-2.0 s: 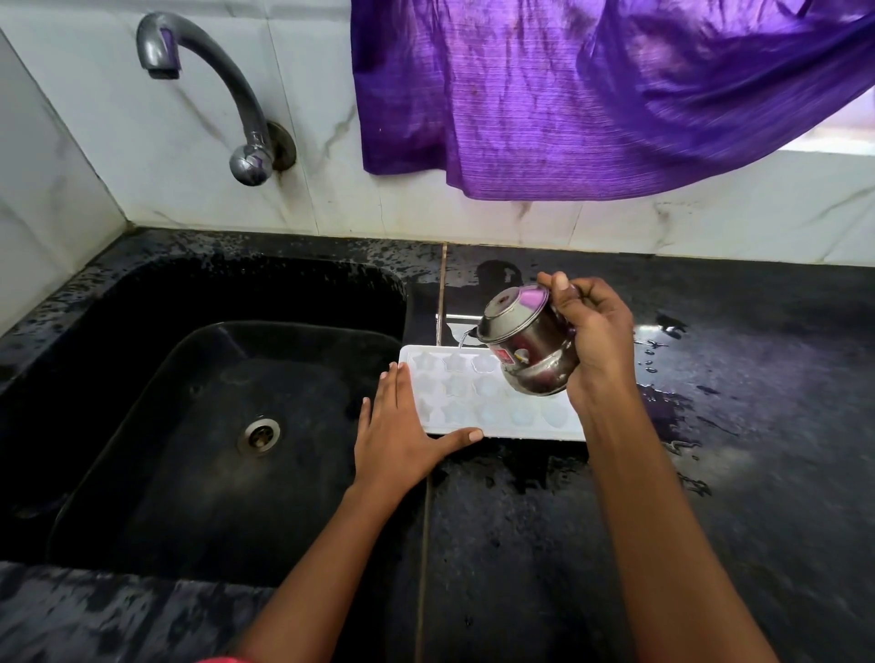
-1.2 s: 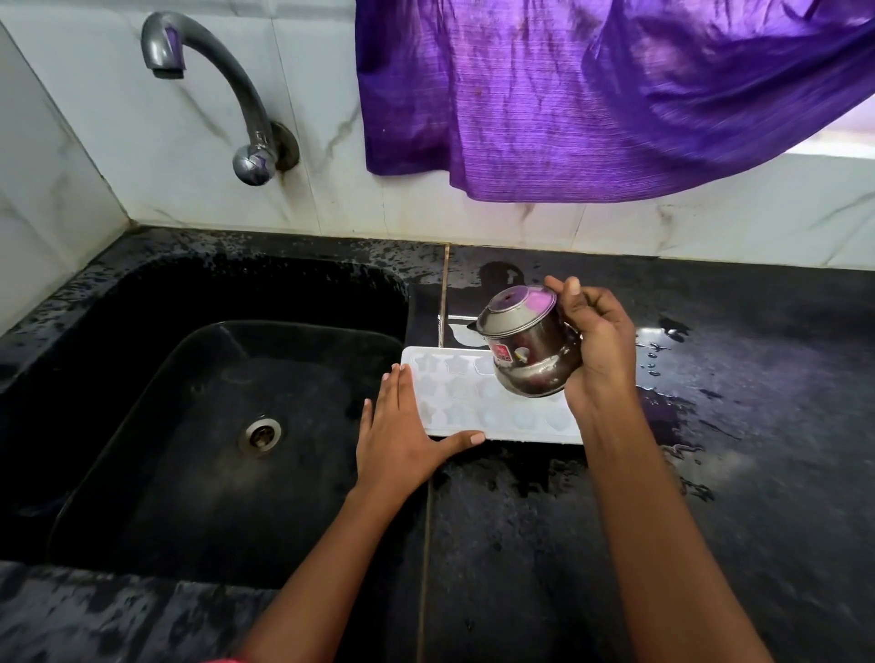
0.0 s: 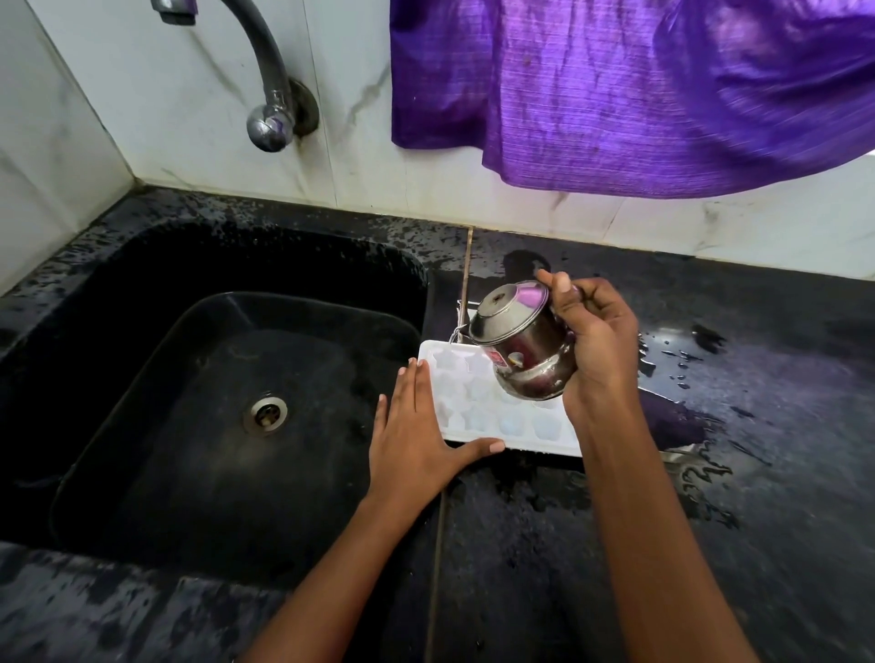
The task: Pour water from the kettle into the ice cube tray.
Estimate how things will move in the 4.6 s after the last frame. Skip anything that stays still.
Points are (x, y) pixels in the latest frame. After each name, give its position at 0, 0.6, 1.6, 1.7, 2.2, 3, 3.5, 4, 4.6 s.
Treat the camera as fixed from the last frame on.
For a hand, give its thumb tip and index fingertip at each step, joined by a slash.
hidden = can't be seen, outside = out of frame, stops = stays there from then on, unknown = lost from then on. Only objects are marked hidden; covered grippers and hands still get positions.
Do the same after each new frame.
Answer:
small steel kettle with lid: (524, 339) (530, 338) (721, 390) (724, 397) (737, 409) (735, 403) (740, 400) (741, 402) (733, 402)
right hand: (550, 275)/(560, 292) (564, 278)/(572, 292) (795, 312)/(811, 347) (791, 319)/(818, 359) (786, 340)/(827, 370) (778, 340)/(811, 357) (791, 340)/(822, 357) (788, 345)/(826, 359) (773, 343)/(808, 359)

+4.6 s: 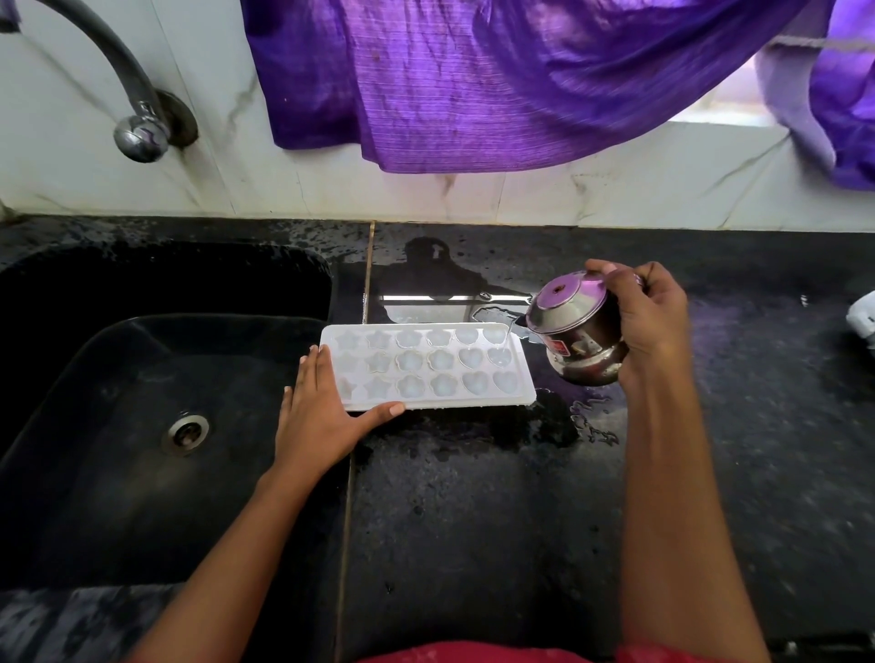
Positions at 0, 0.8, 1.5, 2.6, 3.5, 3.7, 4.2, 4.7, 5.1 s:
small steel kettle with lid: (578, 327) (570, 329) (548, 324) (548, 318) (523, 322) (518, 323) stops
right hand: (601, 271)/(621, 277) (598, 272)/(624, 284) (569, 269)/(585, 276) (574, 255)/(589, 262) (529, 260)/(557, 272) (523, 267)/(547, 270) (521, 261)/(540, 262) stops

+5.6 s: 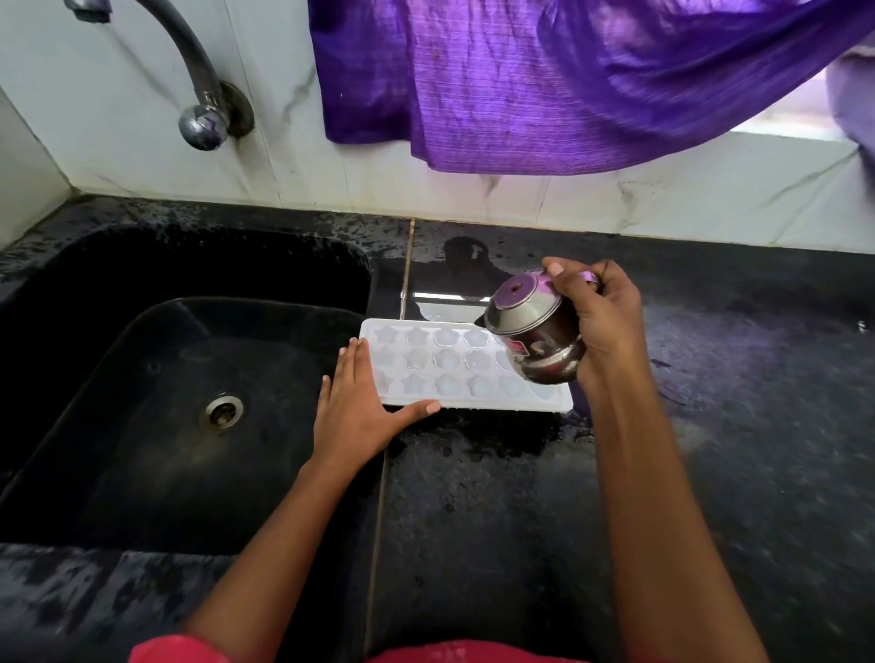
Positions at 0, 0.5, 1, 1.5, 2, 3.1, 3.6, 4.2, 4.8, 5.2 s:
small steel kettle with lid: (535, 325) (524, 324) (520, 321) (518, 323) (517, 322) (481, 322) (482, 315) (464, 320) (446, 313) (446, 309)
right hand: (547, 268)/(572, 276) (528, 267)/(549, 271) (524, 261)/(548, 269) (521, 264)/(543, 270) (530, 268)/(554, 272) (481, 263)/(502, 271) (481, 254)/(499, 260) (465, 265)/(485, 268) (437, 250)/(457, 258) (440, 247)/(460, 255)

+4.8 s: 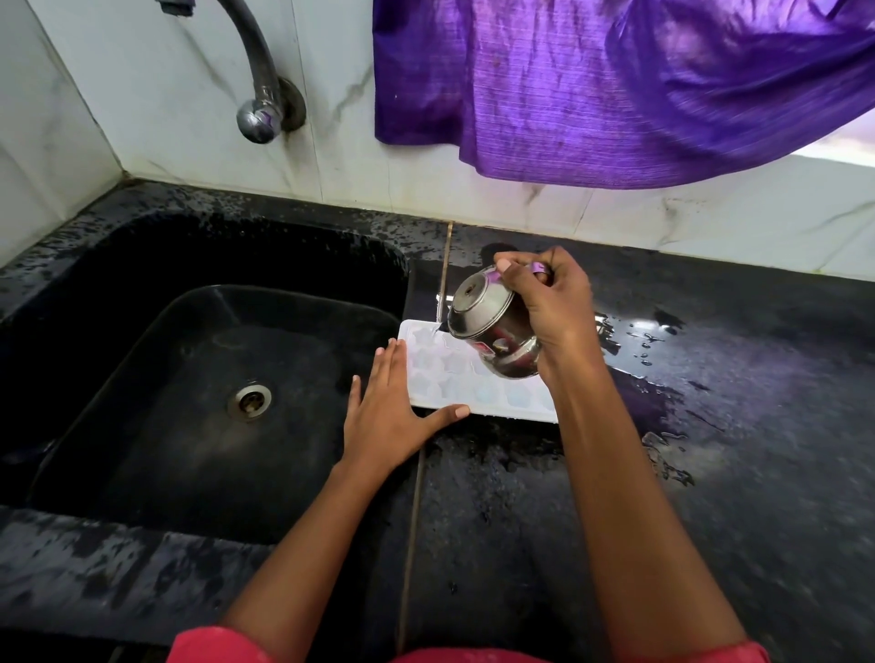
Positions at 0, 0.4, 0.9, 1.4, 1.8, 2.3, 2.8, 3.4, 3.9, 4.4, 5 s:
small steel kettle with lid: (496, 321) (496, 317) (510, 322) (636, 355) (675, 377) (680, 381) (691, 376) (691, 374) (665, 373) (658, 369) (659, 367)
right hand: (492, 258)/(513, 268) (494, 256)/(516, 265) (522, 268)/(550, 274) (657, 292)/(699, 308) (687, 321)/(725, 327) (690, 324)/(724, 327) (704, 317)/(740, 323) (708, 318)/(749, 326) (674, 319)/(716, 323) (665, 314)/(702, 318) (667, 311)/(704, 315)

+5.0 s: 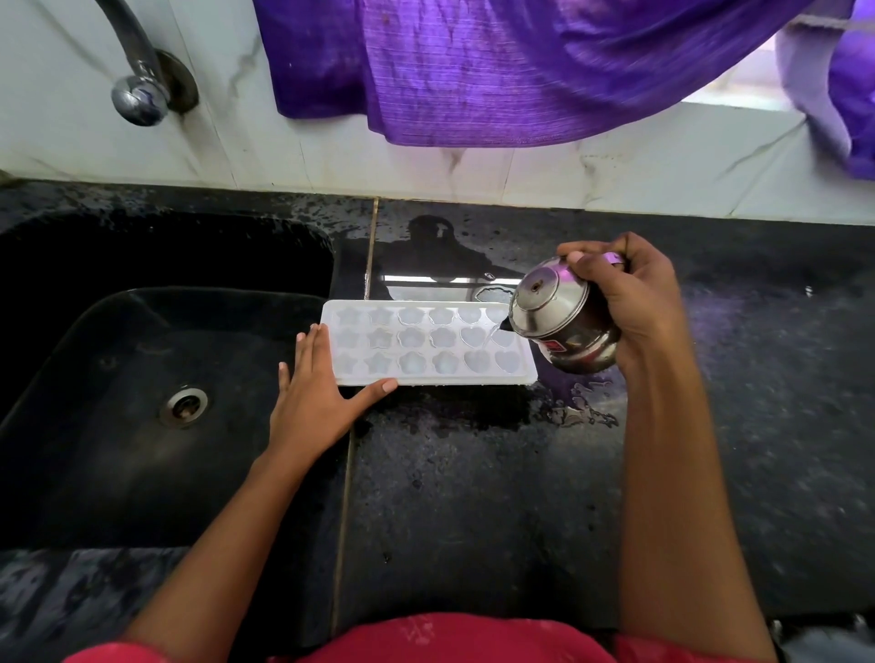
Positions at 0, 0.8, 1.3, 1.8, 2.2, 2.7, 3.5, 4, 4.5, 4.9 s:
small steel kettle with lid: (565, 314) (553, 315) (529, 317) (522, 314) (521, 312) (520, 309) (521, 310) (489, 311) (483, 311) (482, 305)
right hand: (568, 260)/(597, 258) (566, 261)/(601, 262) (531, 264)/(558, 261) (522, 262)/(552, 262) (520, 259)/(547, 257) (518, 252)/(543, 250) (527, 259)/(553, 255) (490, 260)/(515, 259) (478, 256)/(501, 256) (479, 251)/(503, 253)

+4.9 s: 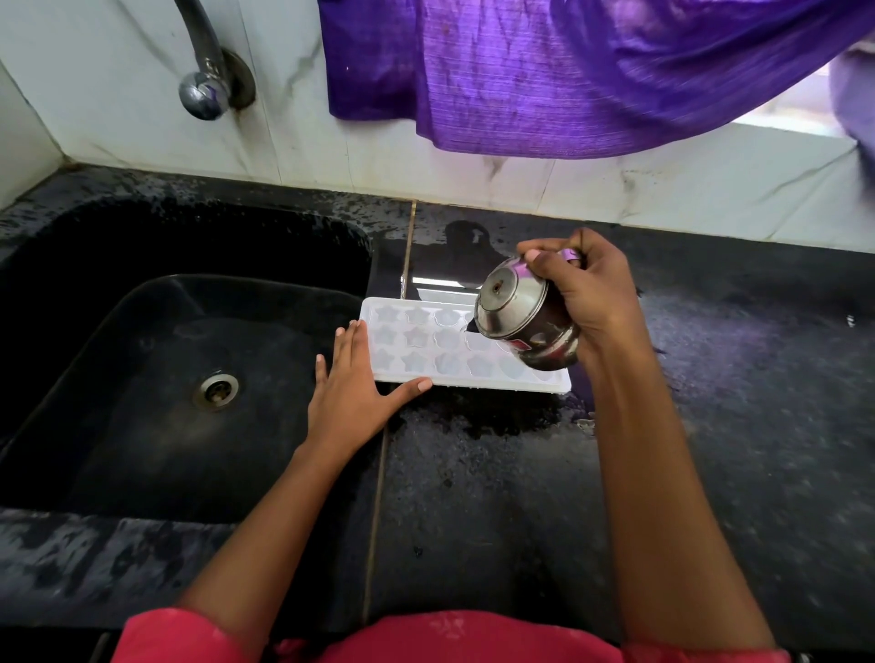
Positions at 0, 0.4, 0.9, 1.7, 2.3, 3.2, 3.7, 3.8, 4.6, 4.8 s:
small steel kettle with lid: (528, 312) (529, 308) (532, 309) (500, 311) (488, 305) (486, 301) (470, 307) (463, 308) (440, 301) (440, 297)
right hand: (528, 258)/(555, 261) (528, 254)/(554, 255) (532, 253)/(556, 254) (501, 261)/(527, 259) (483, 256)/(493, 254) (483, 248)/(503, 248) (472, 257)/(495, 255) (465, 260)/(485, 258) (428, 247)/(446, 251) (428, 240)/(441, 246)

